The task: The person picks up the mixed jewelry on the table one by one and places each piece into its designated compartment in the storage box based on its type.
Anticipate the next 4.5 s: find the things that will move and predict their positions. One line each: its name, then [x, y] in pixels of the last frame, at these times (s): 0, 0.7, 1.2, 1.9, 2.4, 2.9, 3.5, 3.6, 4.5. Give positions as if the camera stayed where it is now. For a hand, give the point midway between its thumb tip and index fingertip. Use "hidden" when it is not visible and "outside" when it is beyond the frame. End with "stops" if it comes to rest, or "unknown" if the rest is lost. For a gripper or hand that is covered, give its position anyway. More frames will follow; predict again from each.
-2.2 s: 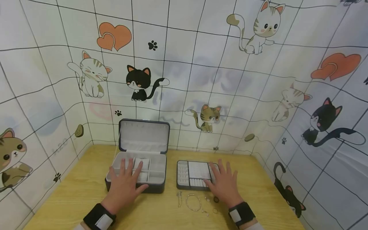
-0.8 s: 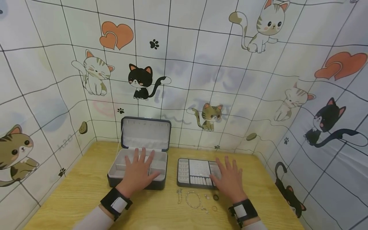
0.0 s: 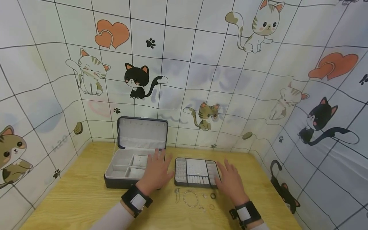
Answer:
left hand: [175, 163] [189, 175] [189, 181] [186, 181] stops
right hand: [220, 170] [221, 173] [224, 173] [217, 186] [215, 194] [213, 195] stops

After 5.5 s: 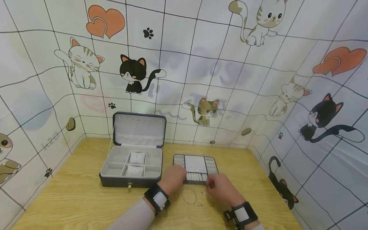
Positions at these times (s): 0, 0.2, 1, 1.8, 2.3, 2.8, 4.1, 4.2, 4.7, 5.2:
black ring: [208, 185] [205, 181] [198, 171] [194, 172] [193, 174] stops
right hand: [211, 188] [207, 184] [200, 173] [195, 174] stops

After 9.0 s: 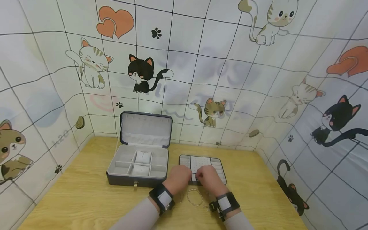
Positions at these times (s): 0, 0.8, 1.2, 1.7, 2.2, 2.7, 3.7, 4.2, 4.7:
right hand: [199, 178] [204, 180] [208, 182] [214, 196] [219, 204] [219, 209] stops

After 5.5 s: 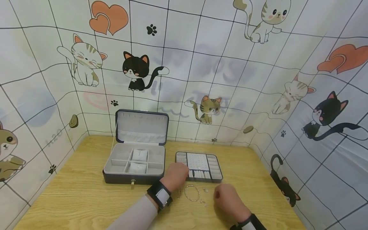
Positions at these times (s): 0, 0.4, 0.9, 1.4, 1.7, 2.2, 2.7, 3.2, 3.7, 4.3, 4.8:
thin gold ring: hidden [214, 191] [209, 183] [205, 174] [203, 171] [199, 168] [195, 167] [192, 169] stops
right hand: [219, 200] [217, 194] [212, 186] [207, 178] [205, 174] [201, 170] [197, 169] [195, 170] stops

